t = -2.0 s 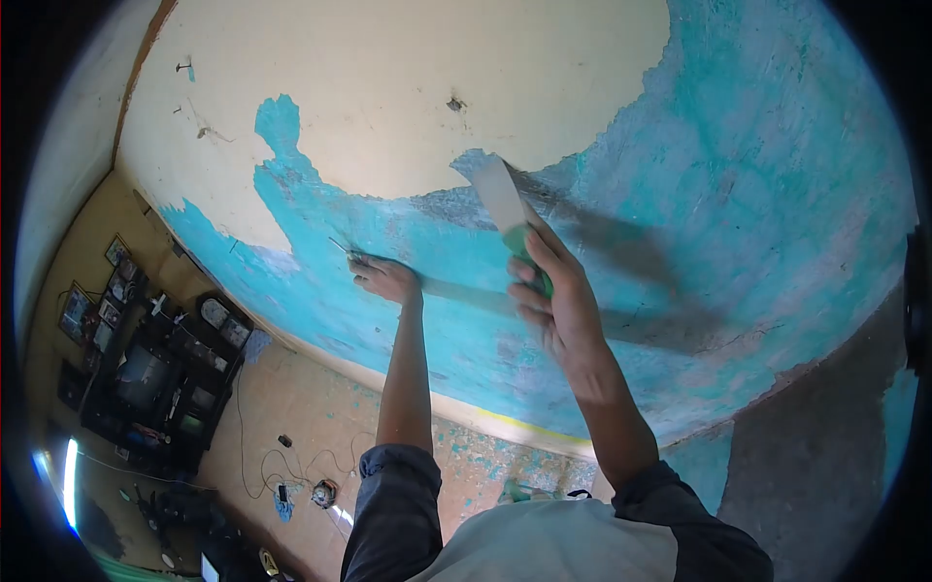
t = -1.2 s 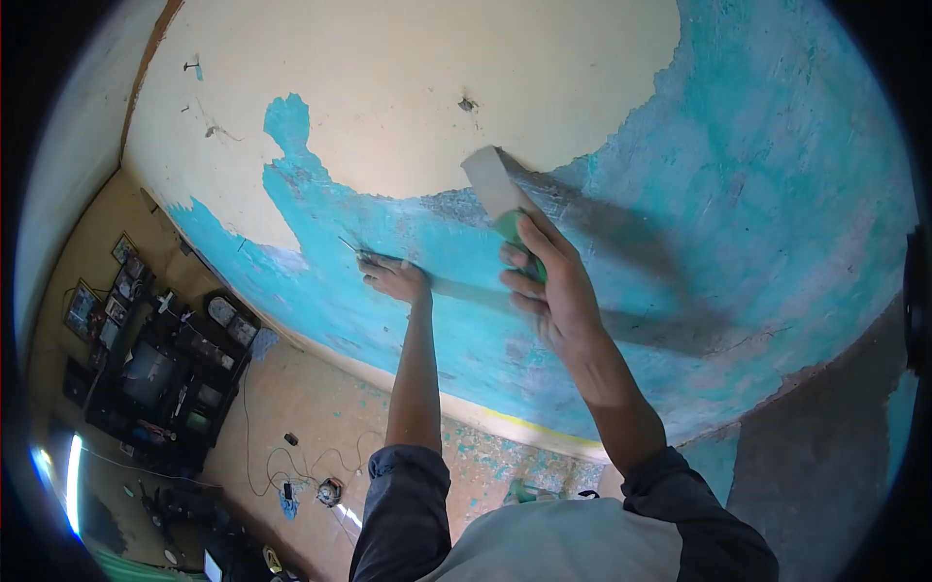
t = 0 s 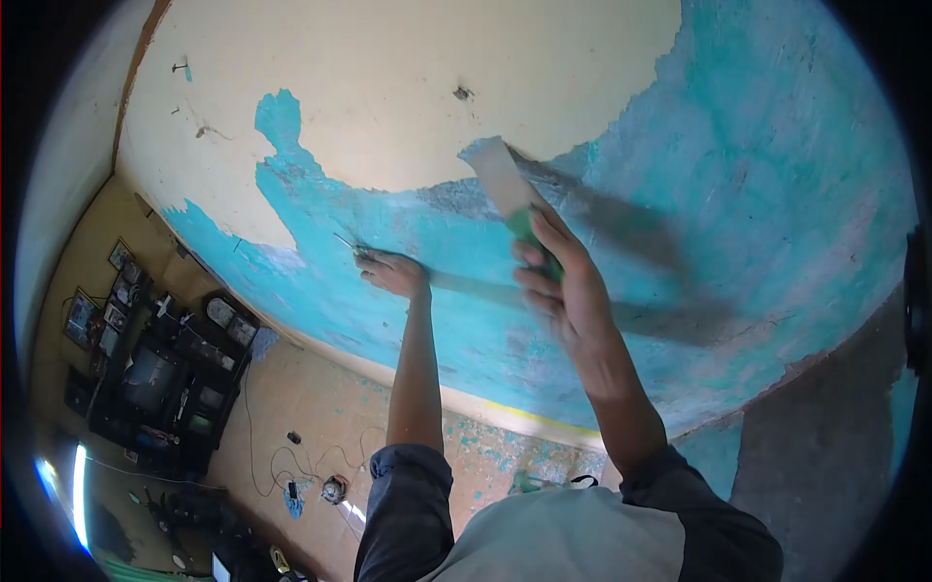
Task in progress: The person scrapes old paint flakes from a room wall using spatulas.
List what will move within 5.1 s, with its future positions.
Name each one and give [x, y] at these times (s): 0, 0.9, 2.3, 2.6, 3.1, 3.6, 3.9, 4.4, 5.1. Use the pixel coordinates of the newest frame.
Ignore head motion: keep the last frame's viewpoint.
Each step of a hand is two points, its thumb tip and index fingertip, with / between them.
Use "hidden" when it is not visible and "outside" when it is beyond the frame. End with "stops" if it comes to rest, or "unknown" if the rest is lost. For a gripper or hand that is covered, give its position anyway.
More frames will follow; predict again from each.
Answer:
wide spatula with green handle: [517, 211] [538, 237] [555, 277] [487, 219] [506, 245] [470, 207] [516, 337] [543, 415] [577, 445]
thin metal scraper with dark handle: [357, 252] [357, 251] [356, 249] [392, 304] [420, 377] [427, 393] [442, 398] [504, 396] [599, 394]
left hand: [368, 253]/[356, 254] [367, 250]/[354, 250] [369, 251]/[357, 252] [404, 310]/[389, 300] [425, 383]/[429, 368] [435, 402]/[437, 384] [452, 411]/[435, 392] [529, 407]/[537, 414] [575, 433]/[585, 437]
right hand: [540, 218]/[520, 198] [558, 243]/[535, 215] [565, 292]/[554, 267] [492, 234]/[483, 204] [502, 256]/[499, 222] [479, 220]/[469, 191] [518, 350]/[510, 313] [557, 429]/[562, 384] [602, 393]/[589, 393]

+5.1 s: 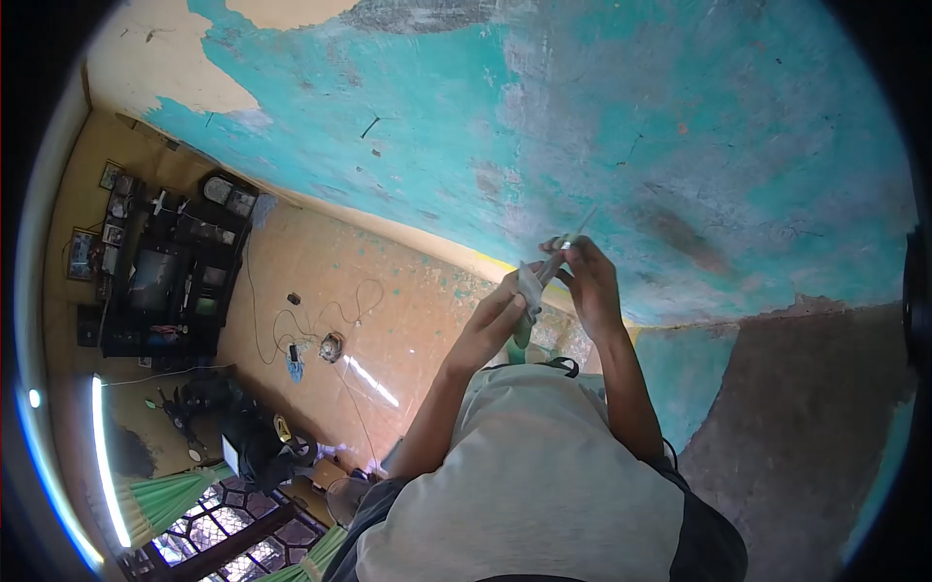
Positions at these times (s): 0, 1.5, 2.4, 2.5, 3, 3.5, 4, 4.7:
wide spatula with green handle: [526, 308] [411, 25] [427, 24] [409, 16] [437, 37] [399, 12] [426, 40] [407, 27]
thin metal scraper with dark handle: [562, 250] [607, 159] [599, 158] [600, 160] [600, 166] [571, 161] [566, 164] [574, 164]
left hand: [523, 293]/[538, 301] [432, 54]/[406, 15] [449, 55]/[425, 21] [431, 38]/[408, 6] [454, 65]/[421, 24] [423, 37]/[397, 5] [443, 69]/[413, 33] [428, 51]/[400, 21]
right hand: [565, 249]/[550, 247] [609, 167]/[593, 157] [601, 168]/[586, 160] [603, 172]/[588, 163] [603, 176]/[585, 169] [578, 182]/[573, 144] [570, 186]/[564, 155] [577, 187]/[573, 156]

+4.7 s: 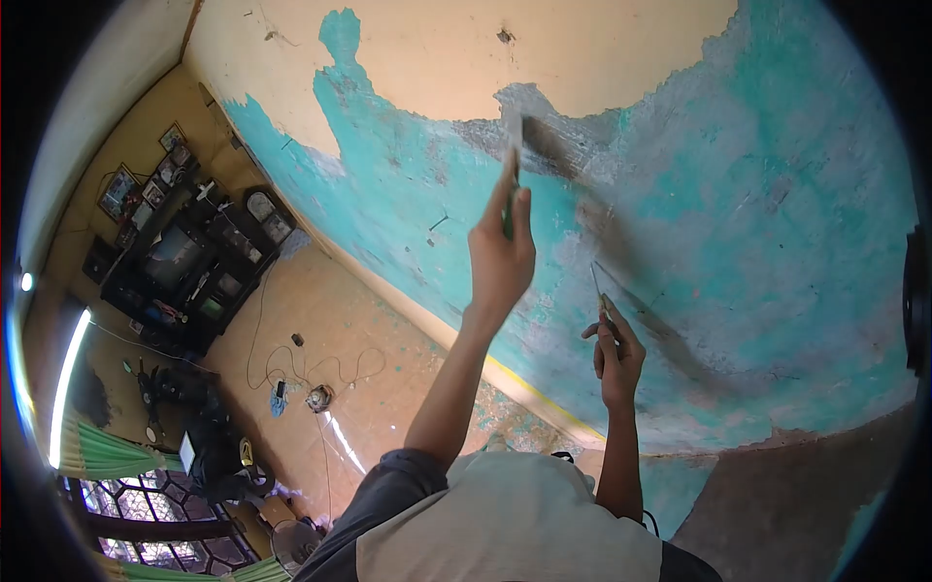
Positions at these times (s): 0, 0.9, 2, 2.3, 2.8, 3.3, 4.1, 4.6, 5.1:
wide spatula with green handle: [514, 166] [505, 151] [506, 163] [498, 144] [518, 185] [501, 159] [496, 154] [504, 166] [488, 142]
thin metal scraper with dark handle: [604, 307] [589, 307] [586, 310] [591, 315] [584, 312] [590, 310] [582, 314] stops
left hand: [525, 195]/[509, 157] [516, 172]/[502, 138] [515, 191]/[502, 162] [508, 166]/[495, 138] [525, 208]/[512, 172] [511, 184]/[496, 157] [505, 176]/[489, 144] [510, 187]/[495, 152] [499, 162]/[484, 129]
right hand: [602, 327]/[605, 300] [590, 324]/[591, 297] [585, 329]/[586, 303] [592, 331]/[592, 305] [584, 329]/[586, 303] [589, 329]/[591, 303] [583, 331]/[584, 305] stops

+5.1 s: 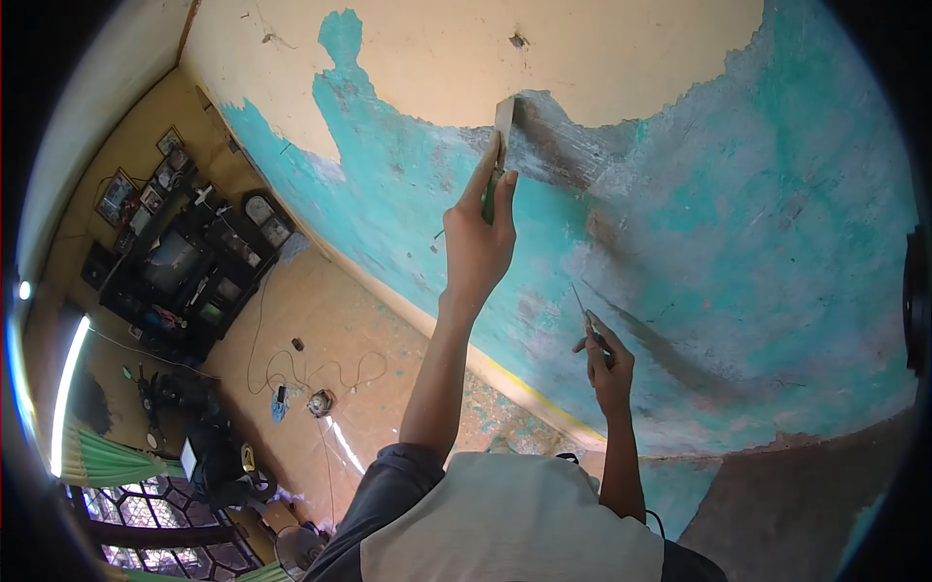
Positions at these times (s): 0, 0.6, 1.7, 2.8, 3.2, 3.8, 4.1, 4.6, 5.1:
wide spatula with green handle: [499, 151] [522, 194] [522, 197] [515, 177] [493, 152] [511, 182] [514, 191] [501, 166] [506, 187]
thin metal scraper with dark handle: [590, 323] [587, 328] [595, 330] [584, 324] [584, 327] [579, 322] [570, 324] stops
left hand: [511, 173]/[495, 137] [525, 227]/[513, 187] [526, 228]/[517, 192] [519, 208]/[508, 171] [500, 177]/[491, 145] [514, 206]/[504, 171] [521, 207]/[511, 164] [505, 192]/[496, 157] [510, 213]/[503, 180]
right hand: [592, 338]/[591, 312] [587, 344]/[588, 317] [593, 343]/[596, 318] [583, 339]/[583, 314] [584, 342]/[584, 318] [578, 338]/[579, 313] [571, 338]/[570, 312] [581, 343]/[581, 319] [576, 345]/[575, 321]

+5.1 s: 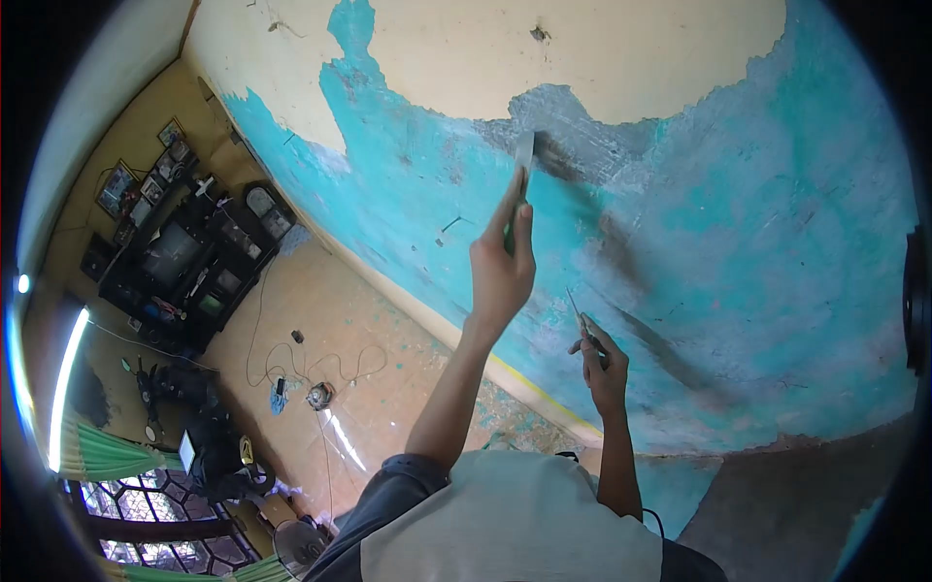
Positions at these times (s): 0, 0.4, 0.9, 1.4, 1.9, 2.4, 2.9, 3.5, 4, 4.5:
wide spatula with green handle: [521, 182] [528, 185] [507, 153] [515, 176] [513, 150] [507, 150] [523, 176] [515, 152] [528, 173] [513, 137]
left hand: [525, 208]/[518, 174] [528, 207]/[519, 166] [513, 178]/[506, 147] [520, 195]/[510, 156] [520, 175]/[511, 138] [511, 175]/[505, 142] [524, 197]/[515, 155] [518, 179]/[509, 138] [527, 195]/[522, 156] [519, 162]/[509, 128]

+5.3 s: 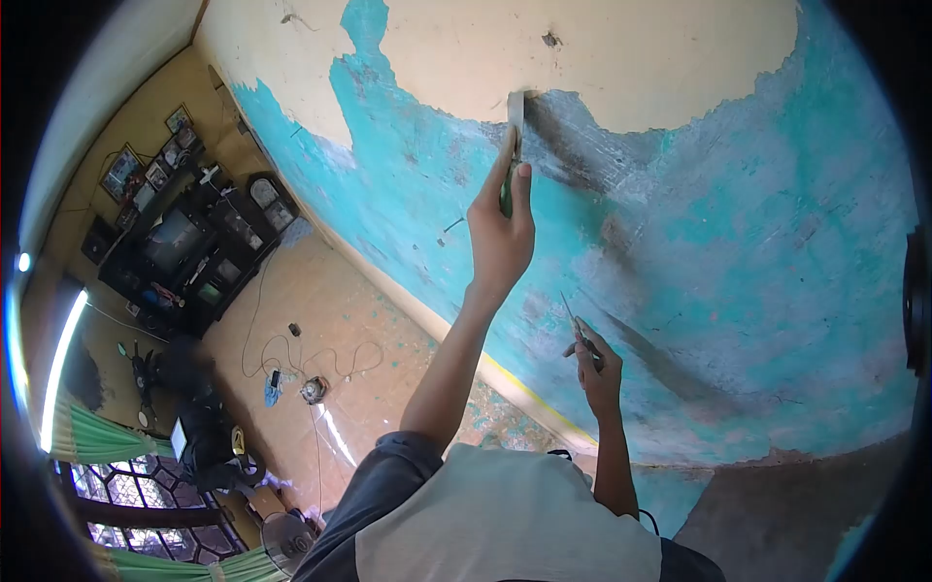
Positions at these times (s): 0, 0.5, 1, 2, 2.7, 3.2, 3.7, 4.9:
left hand: [524, 170]/[511, 143] [519, 176]/[508, 145] [524, 176]/[513, 146] [518, 170]/[506, 138] [514, 163]/[504, 136] [507, 158]/[497, 132] [511, 170]/[502, 147] [518, 170]/[503, 140]

